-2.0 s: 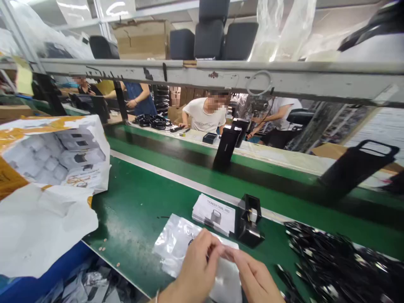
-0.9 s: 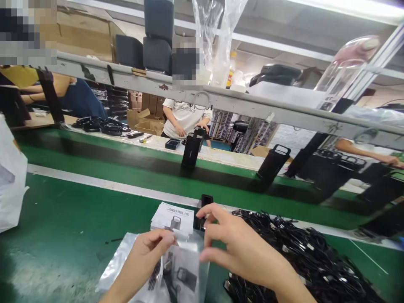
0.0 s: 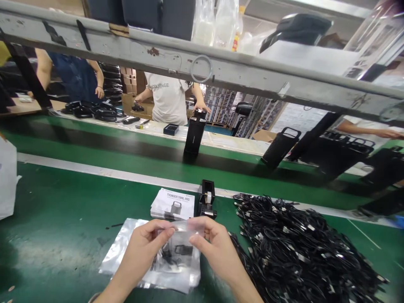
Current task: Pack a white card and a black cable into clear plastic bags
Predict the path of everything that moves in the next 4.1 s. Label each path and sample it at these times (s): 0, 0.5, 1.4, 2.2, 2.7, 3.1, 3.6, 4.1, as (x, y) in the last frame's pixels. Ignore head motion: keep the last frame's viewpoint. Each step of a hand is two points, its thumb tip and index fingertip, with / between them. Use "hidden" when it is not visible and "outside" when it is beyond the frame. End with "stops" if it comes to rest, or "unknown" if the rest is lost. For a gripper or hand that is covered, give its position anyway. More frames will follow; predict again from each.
clear plastic bag with card and cable: (177, 251) (175, 262) (183, 256) (179, 246) hidden hidden hidden hidden
white printed card: (174, 205) (174, 205) (174, 205) (174, 205) (174, 205) (172, 204) (168, 235) (203, 254)
left hand: (175, 228)/(174, 231) (162, 236)/(165, 245) (178, 234)/(179, 235) (178, 235)/(176, 237) unknown
right hand: (189, 231)/(186, 228) (198, 237)/(185, 237) (210, 210)/(210, 216) (188, 235)/(187, 250) (182, 228)/(181, 224) (186, 214)/(181, 218) (183, 243)/(185, 222) (222, 253)/(215, 250)

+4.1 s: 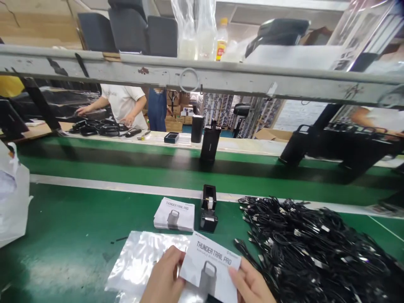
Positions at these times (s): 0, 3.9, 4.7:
white printed card: (210, 268) (228, 292) (226, 289)
clear plastic bag: (148, 263) (158, 263) (159, 264)
left hand: (181, 272)/(187, 274) (194, 282)/(191, 280) (189, 272)/(188, 283)
right hand: (229, 266)/(223, 262) (240, 296)/(237, 300) (240, 297)/(236, 301)

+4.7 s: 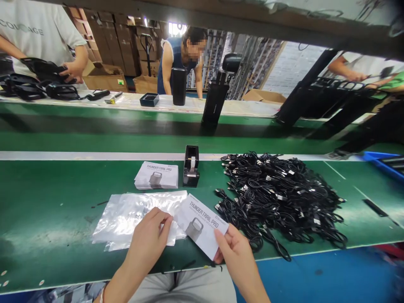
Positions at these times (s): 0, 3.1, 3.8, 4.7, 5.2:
white printed card: (201, 225) (151, 210) (154, 209) (147, 208) (141, 210)
coiled black cable: hidden (224, 192) (210, 188) (171, 208) (160, 213)
left hand: (170, 218)/(171, 225) (177, 221)/(173, 221) (174, 210)/(173, 214) (163, 206)/(164, 209) (157, 207)/(160, 211)
right hand: (213, 228)/(211, 230) (225, 196)/(224, 198) (204, 197)/(202, 195) (177, 208)/(172, 221) (166, 211)/(164, 217)

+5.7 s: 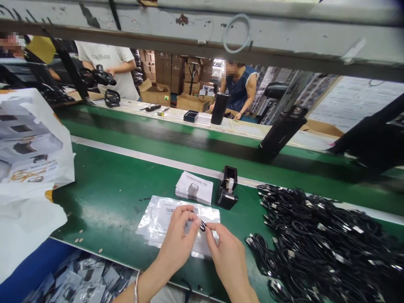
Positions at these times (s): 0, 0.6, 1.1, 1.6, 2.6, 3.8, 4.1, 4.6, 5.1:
white printed card: (179, 219) (167, 225) (151, 234) (158, 242) (203, 248) (201, 230) (202, 228) (203, 226) (198, 217)
clear plastic bag: (179, 226) (168, 227) (149, 238) (156, 250) (202, 256) (199, 230) (201, 227) (200, 228) (197, 222)
coiled black cable: (201, 226) hidden hidden (146, 259) (195, 260) (191, 234) (193, 230) stops
left hand: (197, 219)/(199, 224) (179, 201)/(184, 205) (158, 182)/(166, 180) (163, 223)/(191, 221) (198, 258)/(208, 232) (194, 212)/(197, 213) (191, 207)/(195, 208) (185, 195)/(191, 193) (194, 206)/(195, 208)
right hand: (207, 229)/(202, 230) (178, 235)/(171, 223) (164, 232)/(166, 223) (162, 271)/(175, 243) (247, 283)/(240, 253) (224, 209)/(212, 217) (221, 213)/(215, 211) (225, 220)/(210, 214) (233, 187)/(232, 194)

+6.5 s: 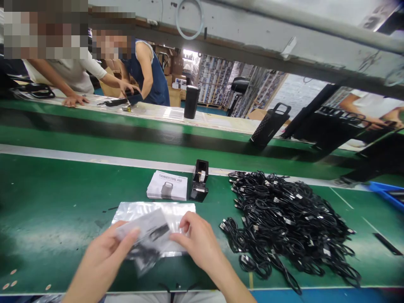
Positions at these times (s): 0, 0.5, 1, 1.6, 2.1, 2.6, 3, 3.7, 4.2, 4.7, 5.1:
white printed card: (168, 185) (168, 185) (167, 186) (167, 185) (142, 208) (216, 232) (215, 232) (206, 229) (201, 254) (187, 234) (199, 232)
clear plastic bag: (158, 221) (158, 221) (158, 221) (158, 221) (158, 221) (152, 229) (150, 227) stops
right hand: (178, 226)/(186, 223) (178, 193)/(178, 184) (170, 194)/(168, 195) (166, 196)/(167, 195) (158, 219)/(150, 209) (229, 227)/(223, 224) (228, 230)/(222, 227) (219, 229)/(212, 227) (212, 244)/(208, 254) (204, 229)/(208, 235) (214, 224)/(214, 229)

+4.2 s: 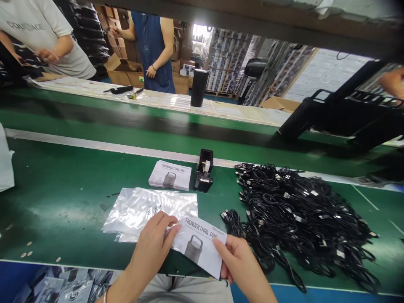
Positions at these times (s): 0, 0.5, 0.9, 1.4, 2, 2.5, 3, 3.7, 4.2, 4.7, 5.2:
white printed card: (199, 244) (185, 224) (198, 223) (193, 221) (181, 220) (195, 212) (216, 207) (216, 207) (216, 207) (218, 207) (219, 211)
left hand: (178, 225)/(177, 225) (176, 223)/(175, 227) (173, 221)/(176, 215) (175, 222)/(176, 218) (173, 220)/(173, 224) (168, 221)/(173, 217) (164, 222)/(171, 217) (160, 217)/(165, 211) (168, 218)/(169, 220) (173, 224)/(175, 213) (167, 221)/(171, 227)
right hand: (211, 235)/(207, 244) (204, 220)/(207, 226) (214, 215)/(214, 220) (209, 215)/(210, 222) (198, 215)/(200, 219) (214, 210)/(214, 214) (192, 215)/(194, 212) (169, 241)/(170, 238) (175, 245)/(170, 250) (225, 202)/(235, 206) (234, 219)/(237, 225)

